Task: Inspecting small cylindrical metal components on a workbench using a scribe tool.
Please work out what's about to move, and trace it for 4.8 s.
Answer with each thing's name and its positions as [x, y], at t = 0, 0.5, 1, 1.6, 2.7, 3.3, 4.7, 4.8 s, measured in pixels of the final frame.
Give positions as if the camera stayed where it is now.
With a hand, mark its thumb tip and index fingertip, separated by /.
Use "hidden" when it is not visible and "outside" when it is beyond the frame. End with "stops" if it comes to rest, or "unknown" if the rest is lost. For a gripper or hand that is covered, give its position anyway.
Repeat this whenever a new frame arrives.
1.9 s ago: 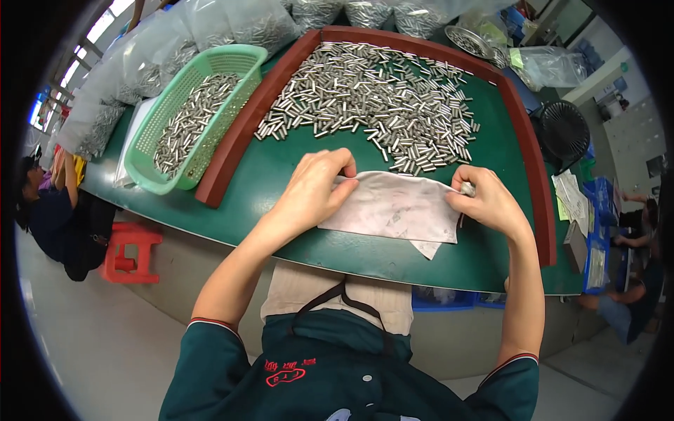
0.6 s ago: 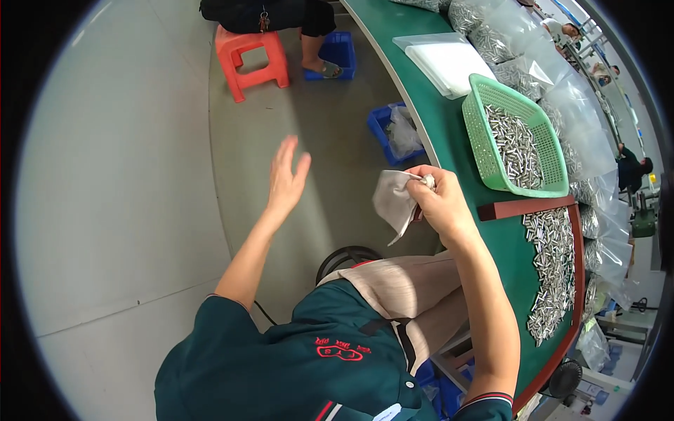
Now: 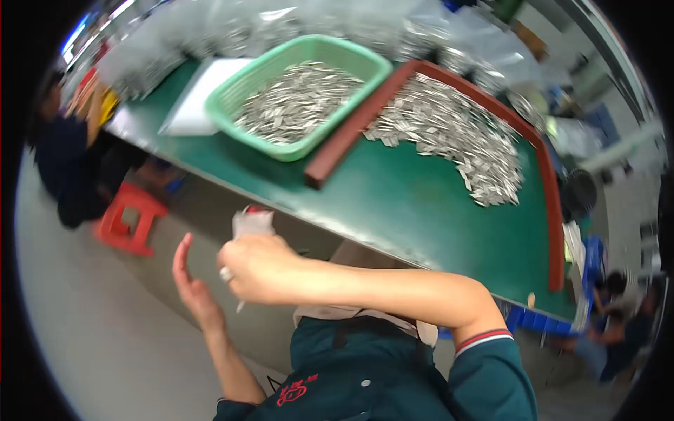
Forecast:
stained white cloth: [253, 224] [446, 275] [478, 244] hidden [493, 232] stops
metal scribe tool: [226, 275] [483, 279] [504, 253] [542, 249] [511, 219] [518, 214] [504, 215] [504, 215]
small metal cylinder: hidden hidden hidden hidden [466, 186] [473, 213] [466, 220] [466, 220]
left hand: [215, 275]/[203, 244] [367, 273]/[360, 266] [441, 219]/[456, 202] unknown
right hand: [245, 274]/[241, 269] [473, 274]/[467, 264] [500, 247]/[503, 234] [556, 229]/[542, 247] [523, 203]/[515, 227] [536, 200]/[524, 223] [527, 196]/[517, 221] [527, 196]/[516, 221]

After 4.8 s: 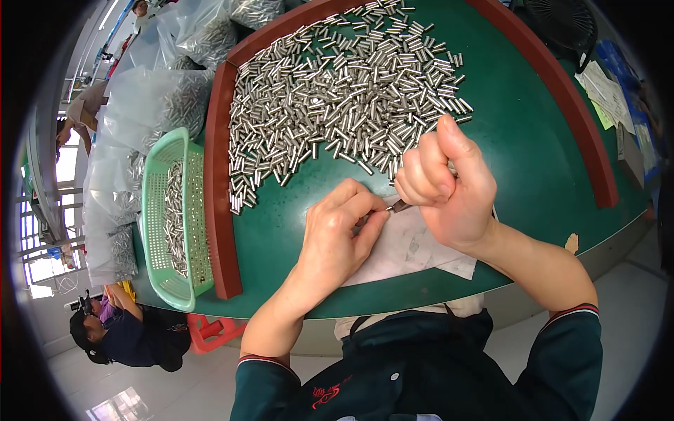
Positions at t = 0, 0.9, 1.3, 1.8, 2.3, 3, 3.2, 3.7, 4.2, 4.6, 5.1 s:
metal scribe tool: [415, 197] [412, 196] [409, 198] [415, 204] [413, 199] [409, 197] [410, 201] [414, 207] [411, 209] [412, 217] [430, 211]
small metal cylinder: [388, 209] [387, 209] [388, 209] [389, 207] [351, 183] hidden hidden hidden hidden hidden hidden
small metal cylinder: [348, 158] [348, 158] [348, 158] [348, 158] [348, 158] [367, 185] [388, 214] stops
left hand: [380, 215]/[377, 210] [379, 214]/[376, 210] [379, 215]/[378, 211] [380, 213]/[376, 210] [343, 180]/[357, 173] [357, 195]/[354, 190] [377, 222]/[371, 223] [379, 221]/[375, 221] [378, 221]/[371, 225] [378, 220]/[372, 225] [378, 215]/[370, 217]
right hand: [446, 115]/[451, 183] [442, 116]/[451, 185] [434, 122]/[448, 190] [416, 136]/[433, 196] [429, 127]/[444, 187] [428, 126]/[444, 186] [440, 129]/[451, 195] [441, 129]/[455, 194] [431, 142]/[445, 210] [409, 174]/[416, 216] [432, 127]/[448, 190]

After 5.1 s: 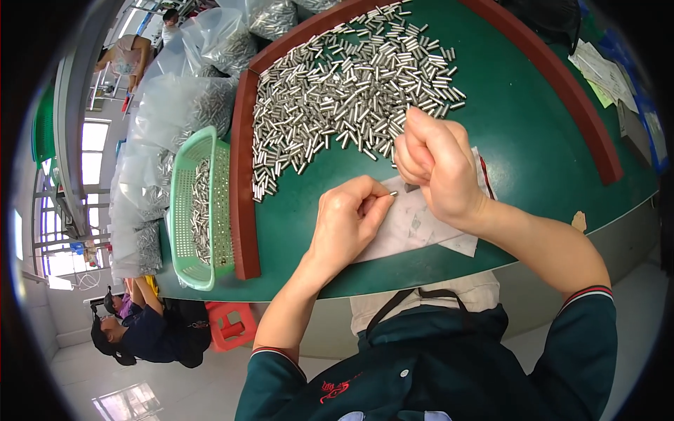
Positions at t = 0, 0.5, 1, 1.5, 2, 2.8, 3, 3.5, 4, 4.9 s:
metal scribe tool: [419, 182] [409, 174] [410, 174] [412, 174] [407, 175] [407, 175] [408, 175] [409, 175] [410, 175] [398, 175]
small metal cylinder: [393, 194] [341, 166] hidden hidden hidden hidden hidden hidden hidden hidden
small metal cylinder: [370, 154] [370, 154] [369, 162] [396, 192] [394, 192] [346, 172] [336, 167] hidden hidden hidden
left hand: [382, 197]/[376, 199] [333, 163]/[351, 155] [362, 170]/[360, 160] [387, 198]/[384, 196] [386, 200]/[380, 201] [343, 173]/[345, 173] [327, 161]/[341, 160] [345, 153]/[337, 150] [370, 201]/[369, 197] [376, 200]/[373, 199]

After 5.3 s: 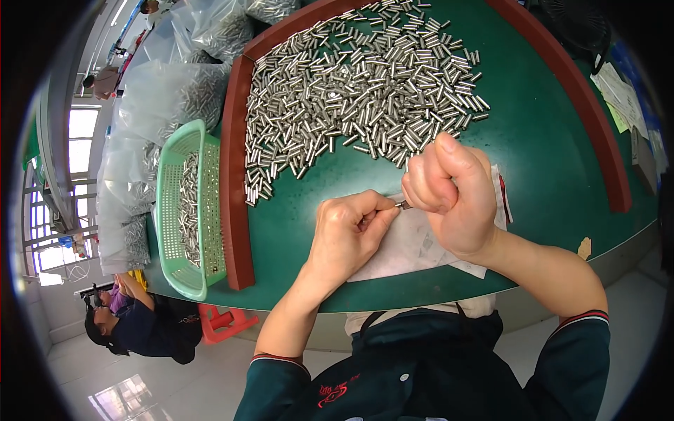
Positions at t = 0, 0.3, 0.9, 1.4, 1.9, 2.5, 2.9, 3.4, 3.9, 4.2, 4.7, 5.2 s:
metal scribe tool: [418, 198] [419, 202] [435, 200] [433, 194] [438, 200] [436, 193] [437, 192] [429, 198] [422, 201] [417, 203] [428, 201] [429, 200]
small metal cylinder: [397, 205] [398, 205] [342, 180] hidden hidden hidden hidden hidden hidden hidden hidden hidden
small metal cylinder: hidden hidden hidden hidden [362, 196] [386, 193] [395, 208] [399, 209] [400, 210] [402, 207] [354, 174] hidden
left hand: [389, 212]/[383, 211] [390, 212]/[384, 212] [329, 175]/[342, 173] [369, 162]/[357, 151] [347, 189]/[348, 189] [382, 197]/[387, 194] [390, 215]/[386, 208] [388, 215]/[381, 216] [389, 216]/[381, 218] [390, 216]/[383, 218] [344, 175]/[352, 172] [369, 155]/[360, 155]
right hand: [443, 131]/[454, 199] [425, 154]/[437, 206] [455, 126]/[466, 185] [456, 121]/[469, 182] [437, 118]/[451, 183] [452, 119]/[466, 179] [463, 119]/[475, 183] [450, 128]/[463, 191] [450, 135]/[461, 198] [434, 156]/[448, 216] [458, 134]/[472, 196] [453, 130]/[467, 191]

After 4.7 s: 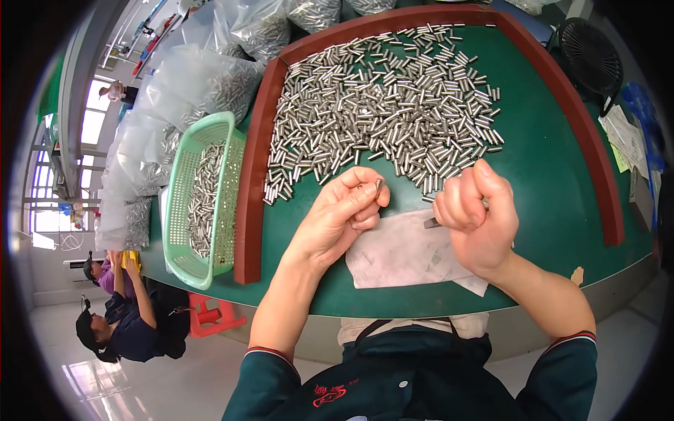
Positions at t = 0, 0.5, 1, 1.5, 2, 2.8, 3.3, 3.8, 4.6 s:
small metal cylinder: hidden hidden [414, 227] [413, 228] [414, 228] [414, 226] [382, 190] hidden hidden
small metal cylinder: hidden hidden hidden hidden hidden hidden [376, 154] [376, 155] [407, 235]
left hand: [369, 186]/[377, 184] [391, 171]/[381, 170] [401, 234]/[396, 231] [403, 233]/[399, 229] [405, 234]/[398, 232] [402, 232]/[394, 231] [373, 187]/[382, 182] [361, 162]/[358, 176] [410, 252]/[386, 239]

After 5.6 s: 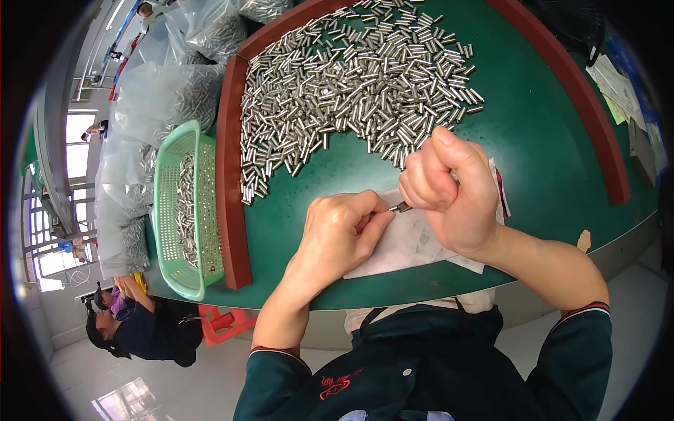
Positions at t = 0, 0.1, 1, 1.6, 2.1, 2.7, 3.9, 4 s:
small metal cylinder: [392, 209] [392, 209] [392, 208] [392, 207] [346, 172] hidden hidden hidden
small metal cylinder: [325, 140] [325, 140] [325, 140] [325, 140] [325, 140] [332, 153] [396, 202] [394, 203]
right hand: [439, 125]/[454, 193] [438, 125]/[453, 193] [440, 134]/[453, 199] [421, 149]/[441, 209] [428, 139]/[448, 195] [432, 136]/[451, 195] [440, 125]/[452, 193] [444, 123]/[456, 188]

